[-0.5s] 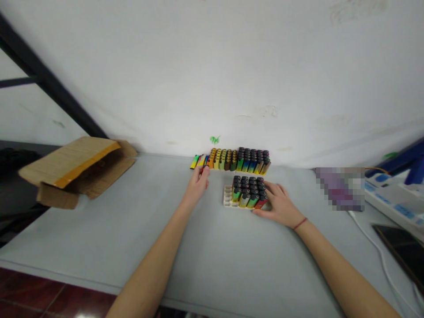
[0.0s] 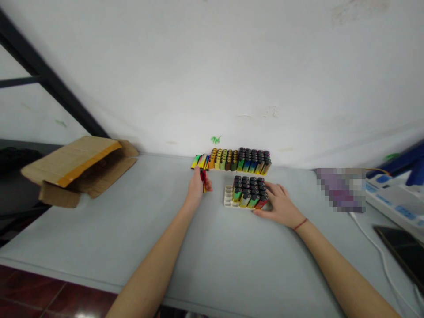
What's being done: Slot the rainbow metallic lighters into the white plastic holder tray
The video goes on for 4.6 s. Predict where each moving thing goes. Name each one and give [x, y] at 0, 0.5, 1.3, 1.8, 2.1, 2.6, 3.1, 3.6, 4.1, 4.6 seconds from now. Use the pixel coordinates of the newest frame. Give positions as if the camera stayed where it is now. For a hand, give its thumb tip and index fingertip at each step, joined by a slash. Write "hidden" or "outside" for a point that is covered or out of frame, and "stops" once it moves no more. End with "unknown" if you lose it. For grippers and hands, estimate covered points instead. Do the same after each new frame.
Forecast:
red and gold metallic lighter: [203, 179] [196, 175] [211, 180] [230, 192] [232, 196] [232, 197] [235, 198] stops
green and gold metallic lighter: [195, 162] [195, 162] [195, 162] [195, 162] [195, 162] [195, 162] [197, 159] [191, 170] [185, 169] [199, 171]
left hand: [198, 163]/[206, 178] [193, 168]/[198, 177] [210, 167]/[215, 181] [235, 194]/[237, 190] [235, 200]/[236, 191] [235, 201]/[234, 196] [204, 170]/[207, 166] [193, 172]/[190, 173] [188, 173]/[187, 169] [208, 173]/[203, 169]

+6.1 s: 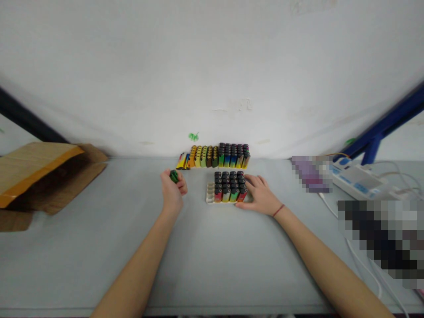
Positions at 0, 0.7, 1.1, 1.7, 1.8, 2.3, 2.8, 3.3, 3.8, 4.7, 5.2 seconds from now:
green and gold metallic lighter: [174, 178] [184, 180] [186, 174] [203, 176] [206, 177] [210, 179] stops
silver and gold metallic lighter: [182, 161] [182, 161] [182, 161] [182, 161] [182, 161] [182, 161] [180, 160] [177, 161] [185, 169] [186, 180] [187, 181]
left hand: [170, 167]/[177, 179] [183, 170]/[185, 181] [190, 169]/[191, 171] [202, 174]/[203, 169] [205, 175]/[205, 170] [209, 180]/[210, 173] [185, 160]/[185, 163] [183, 164]/[179, 160] [191, 170]/[189, 171] [183, 174]/[188, 183] [180, 169]/[189, 179]

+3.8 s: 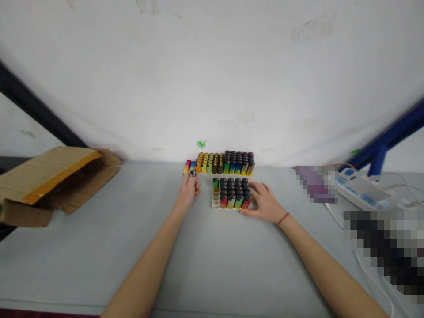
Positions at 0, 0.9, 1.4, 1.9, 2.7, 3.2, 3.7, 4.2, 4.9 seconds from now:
silver and gold metallic lighter: [192, 174] [191, 185] [192, 186] [192, 185] [204, 183] [210, 187] stops
red and gold metallic lighter: [187, 167] [187, 167] [187, 167] [187, 167] [187, 167] [187, 167] [187, 167] [187, 167] [179, 180]
left hand: [197, 176]/[196, 176] [190, 179]/[195, 188] [187, 175]/[195, 184] [191, 177]/[198, 181] [208, 178]/[209, 180] [212, 181]/[214, 181] [213, 186]/[214, 183] [188, 174]/[188, 166] [181, 180]/[179, 180]

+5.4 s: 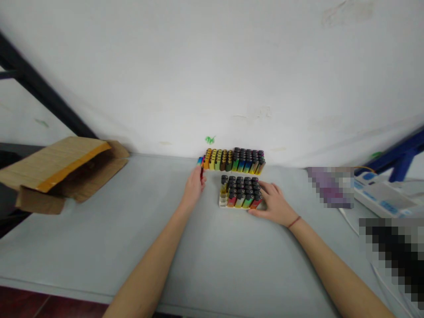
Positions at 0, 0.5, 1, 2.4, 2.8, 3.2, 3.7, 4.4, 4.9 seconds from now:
red and gold metallic lighter: [201, 174] [201, 177] [198, 177] [221, 186] [223, 189] stops
blue and gold metallic lighter: [200, 162] [200, 162] [200, 162] [200, 162] [200, 162] [200, 162] [196, 167] [196, 171] [206, 179]
left hand: [199, 165]/[203, 173] [198, 168]/[202, 182] [192, 169]/[200, 181] [221, 187]/[224, 182] [221, 191]/[222, 182] [215, 184]/[217, 185] [196, 172]/[195, 173] [198, 174]/[200, 169] [203, 166]/[209, 180]

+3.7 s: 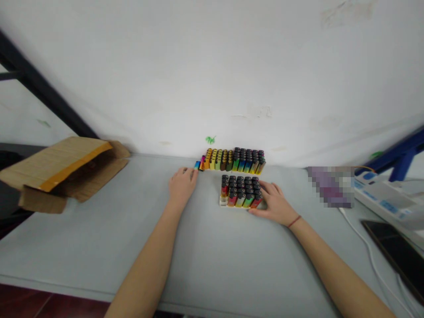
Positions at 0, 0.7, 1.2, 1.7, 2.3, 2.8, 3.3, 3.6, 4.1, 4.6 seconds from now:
blue and gold metallic lighter: [196, 167] [196, 171] [206, 178] [204, 180] [201, 180] [200, 179] [202, 179] [202, 179] [217, 183] [223, 191]
left hand: [196, 172]/[195, 172] [199, 174]/[200, 169] [204, 166]/[210, 180] [200, 173]/[206, 183] [197, 171]/[203, 181] [191, 165]/[202, 176] [199, 173]/[203, 181] [199, 168]/[205, 179] [219, 185]/[218, 182] [222, 195]/[223, 190]

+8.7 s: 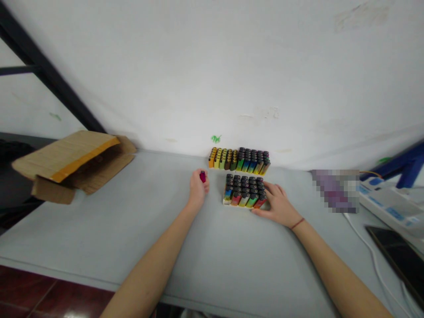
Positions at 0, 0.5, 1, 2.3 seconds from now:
magenta and gold metallic lighter: [203, 177] [204, 176] [225, 185] [230, 189]
left hand: [201, 169]/[205, 176] [203, 165]/[206, 175] [224, 186]/[225, 182] [223, 189]/[224, 184]

